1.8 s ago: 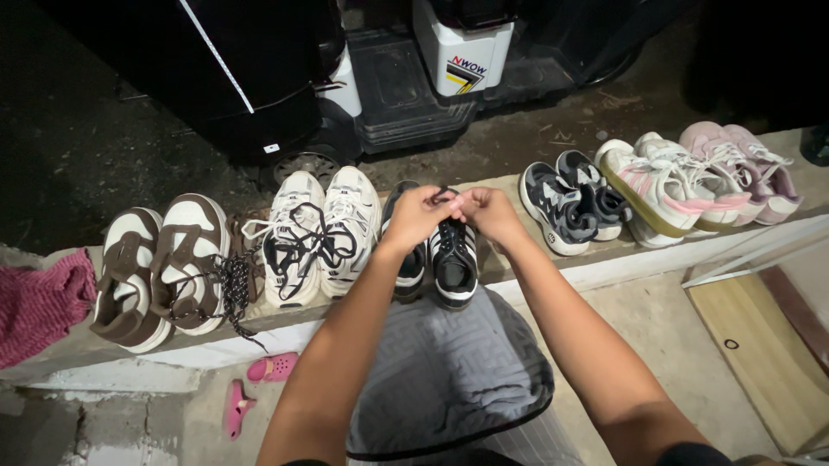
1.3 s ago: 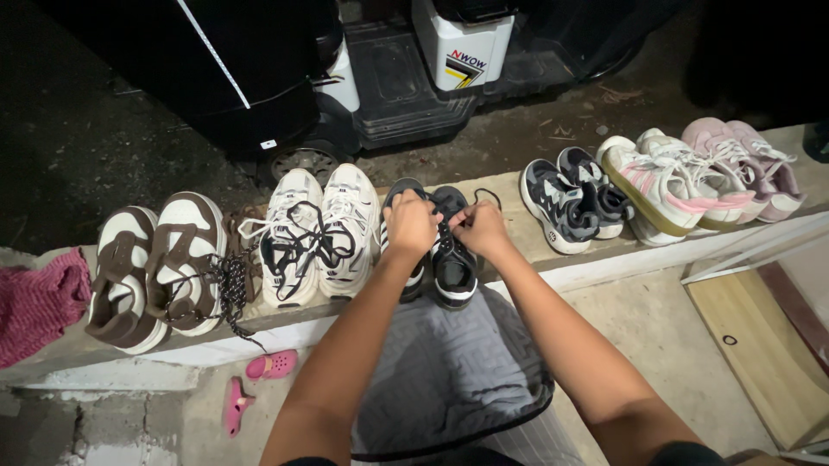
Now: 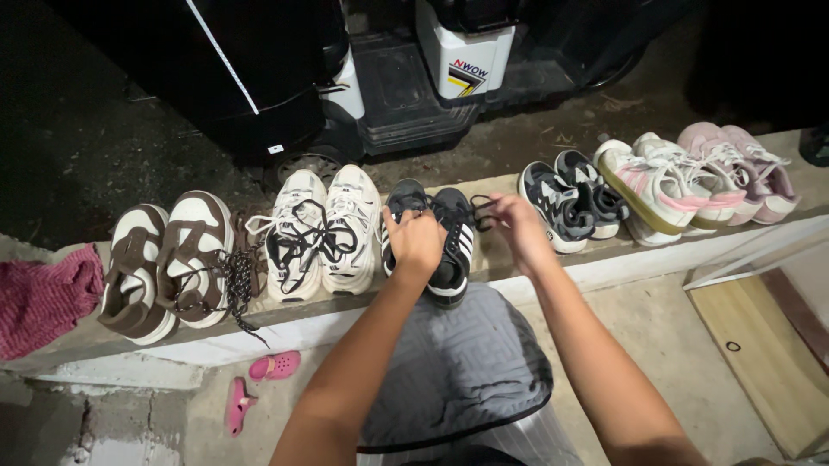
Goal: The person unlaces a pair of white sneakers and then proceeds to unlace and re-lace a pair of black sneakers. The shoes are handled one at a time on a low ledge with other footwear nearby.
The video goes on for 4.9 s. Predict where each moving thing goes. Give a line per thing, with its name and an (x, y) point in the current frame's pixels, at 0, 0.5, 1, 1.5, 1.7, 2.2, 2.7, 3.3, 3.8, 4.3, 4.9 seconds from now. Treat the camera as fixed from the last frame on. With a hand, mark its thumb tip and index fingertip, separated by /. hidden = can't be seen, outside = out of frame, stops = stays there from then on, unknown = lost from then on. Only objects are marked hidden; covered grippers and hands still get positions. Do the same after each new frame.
left hand: (440, 227)/(429, 226) (432, 225)/(426, 216) (442, 226)/(440, 210) (449, 208)/(461, 209) (455, 214)/(458, 214) (452, 231)/(448, 228) (448, 228)/(452, 231) (448, 229)/(452, 232) (448, 229)/(451, 232) (448, 230)/(451, 233) (448, 226)/(446, 224)
right hand: (505, 203)/(498, 209) (628, 139)/(619, 152) (619, 143)/(603, 158) (497, 217)/(491, 212) (497, 220)/(494, 212) (525, 172)/(524, 175) (499, 197)/(498, 186) (488, 203)/(483, 206) (465, 225)/(466, 219) (466, 225)/(468, 222) (461, 231)/(473, 238)

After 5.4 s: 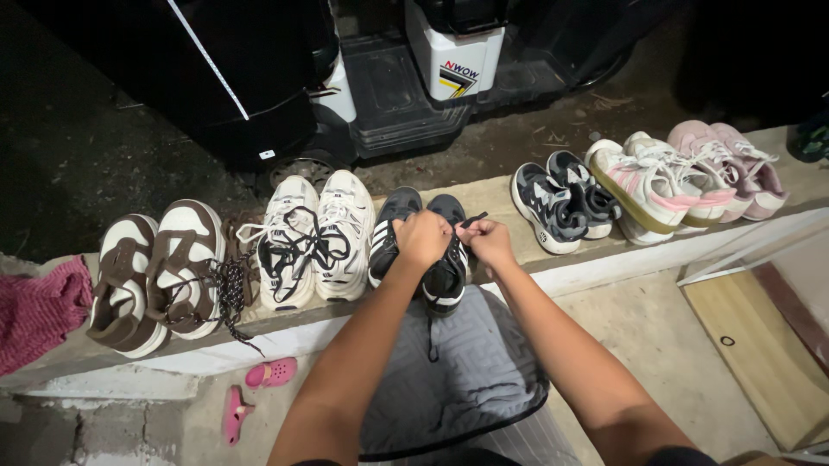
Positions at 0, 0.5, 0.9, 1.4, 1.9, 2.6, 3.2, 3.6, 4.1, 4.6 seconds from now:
black shoelace: (462, 225) (460, 226) (433, 220) (403, 197) (413, 215) (445, 240) (448, 241) (453, 238) (467, 210) (483, 209)
left hand: (444, 233)/(447, 236) (443, 236)/(439, 223) (407, 180)/(410, 182) (308, 85)/(319, 91) (351, 93)/(358, 89) (436, 230)/(435, 230) (447, 233)/(444, 231) (458, 238)/(445, 218) (462, 251)/(439, 233) (460, 254)/(438, 226)
right hand: (458, 230)/(462, 235) (451, 235)/(457, 219) (450, 238)/(459, 221) (450, 240)/(468, 215) (459, 232)/(464, 217) (458, 237)/(454, 233) (454, 240)/(453, 233) (463, 236)/(459, 232) (525, 166)/(516, 171) (599, 103)/(595, 110)

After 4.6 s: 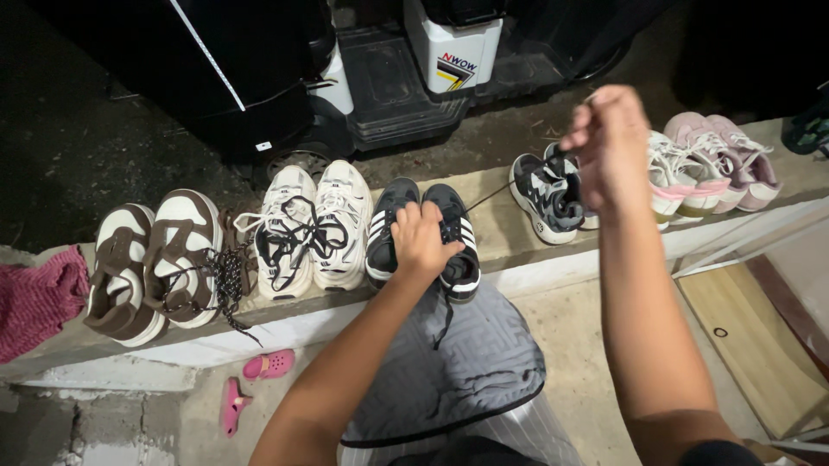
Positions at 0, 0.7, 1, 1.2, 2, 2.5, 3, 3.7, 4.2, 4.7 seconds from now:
black shoelace: (484, 199) (498, 229) (478, 226) (475, 227) (482, 213) stops
left hand: (461, 246)/(439, 217) (447, 235)/(437, 227) (448, 236)/(439, 229) (444, 238)/(440, 231) (484, 213)/(486, 212) (472, 219)/(472, 217) (456, 223)/(462, 220) (452, 222)/(449, 221) (458, 227)/(455, 225) (459, 227)/(458, 223)
right hand: (604, 91)/(600, 99) (518, 183)/(517, 175) (459, 260)/(474, 255) (459, 254)/(465, 256) (487, 161)/(482, 130) (481, 200)/(480, 200) (489, 195)/(482, 189) (471, 220)/(469, 218) (470, 219)/(471, 216) (471, 224)/(469, 224)

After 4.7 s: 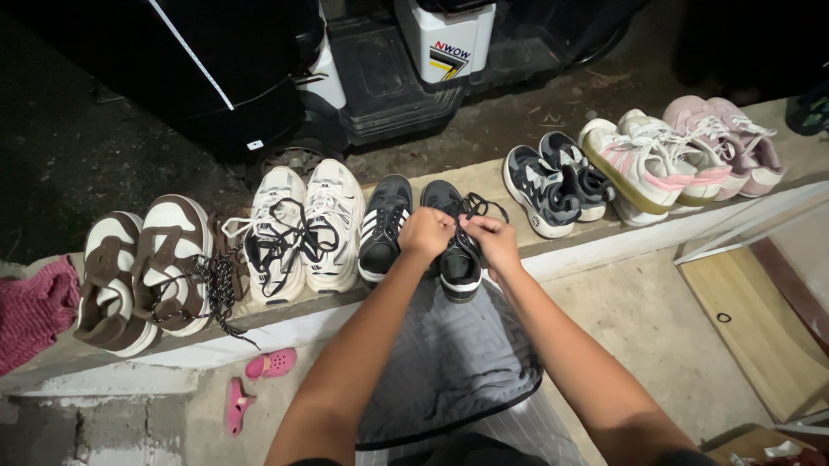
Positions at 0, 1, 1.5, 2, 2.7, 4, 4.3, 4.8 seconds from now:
black shoelace: (471, 211) (461, 213) (448, 230) (418, 218) (440, 236) (439, 226) (447, 223) (452, 216)
left hand: (453, 228)/(452, 223) (438, 244)/(435, 236) (402, 187)/(405, 189) (353, 129)/(356, 133) (432, 234)/(435, 232) (443, 246)/(439, 216) (440, 239)/(427, 218) (435, 233)/(419, 218)
right hand: (465, 224)/(463, 223) (455, 244)/(461, 217) (467, 245)/(473, 202) (465, 247)/(464, 203) (453, 240)/(453, 229) (450, 231)/(450, 225) (466, 221)/(463, 220) (485, 205)/(474, 212)

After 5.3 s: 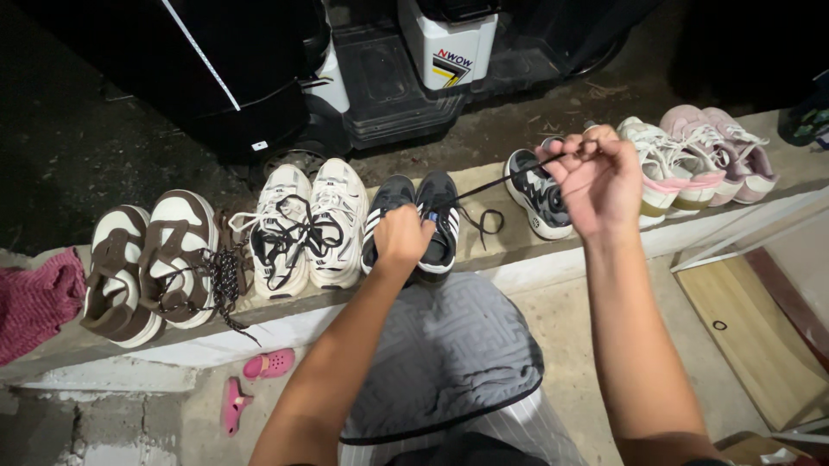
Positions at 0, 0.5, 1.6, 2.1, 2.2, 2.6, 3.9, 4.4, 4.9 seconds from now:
black shoelace: (477, 193) (478, 219) (458, 220) (451, 218) (450, 219) (454, 215) (446, 213) (450, 212) (443, 210)
left hand: (431, 221)/(415, 224) (429, 223)/(434, 211) (447, 219)/(447, 209) (442, 204)/(435, 205) (442, 204)/(436, 205) (443, 219)/(443, 214) (438, 220)/(440, 211) (441, 213)/(441, 206) (431, 207)/(432, 207)
right hand: (595, 142)/(587, 152) (525, 217)/(521, 224) (471, 215)/(461, 209) (460, 217)/(458, 210) (461, 219)/(458, 211) (459, 216)/(462, 206) (452, 213)/(452, 206) (451, 210)/(457, 199) (449, 212)/(460, 196)

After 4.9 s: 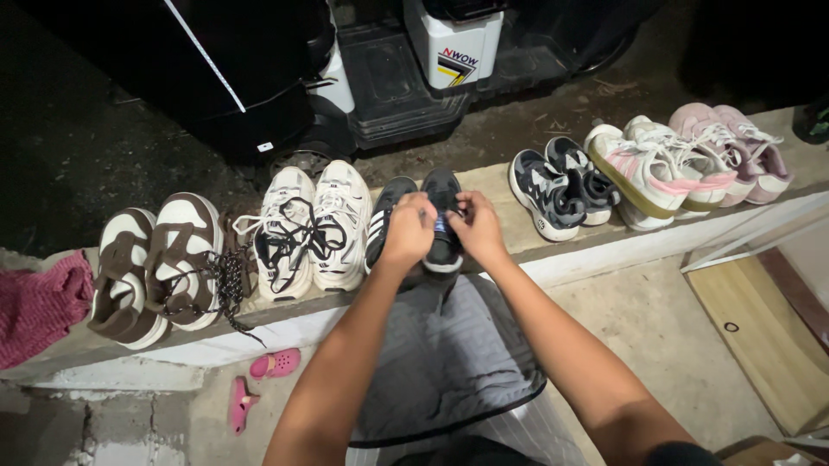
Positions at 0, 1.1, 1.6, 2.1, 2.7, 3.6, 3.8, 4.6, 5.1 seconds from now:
left hand: (430, 212)/(431, 212) (391, 139)/(393, 142) (397, 144)/(397, 146) (403, 124)/(406, 126) (433, 213)/(436, 216) (441, 217)/(436, 215) (447, 215)/(432, 214) (438, 202)/(435, 204) (445, 173)/(452, 172)
right hand: (448, 217)/(459, 200) (467, 229)/(467, 227) (482, 196)/(479, 196) (477, 191)/(477, 186) (450, 220)/(456, 217) (453, 210)/(460, 216) (451, 210)/(458, 217) (449, 210)/(455, 215) (484, 169)/(474, 188)

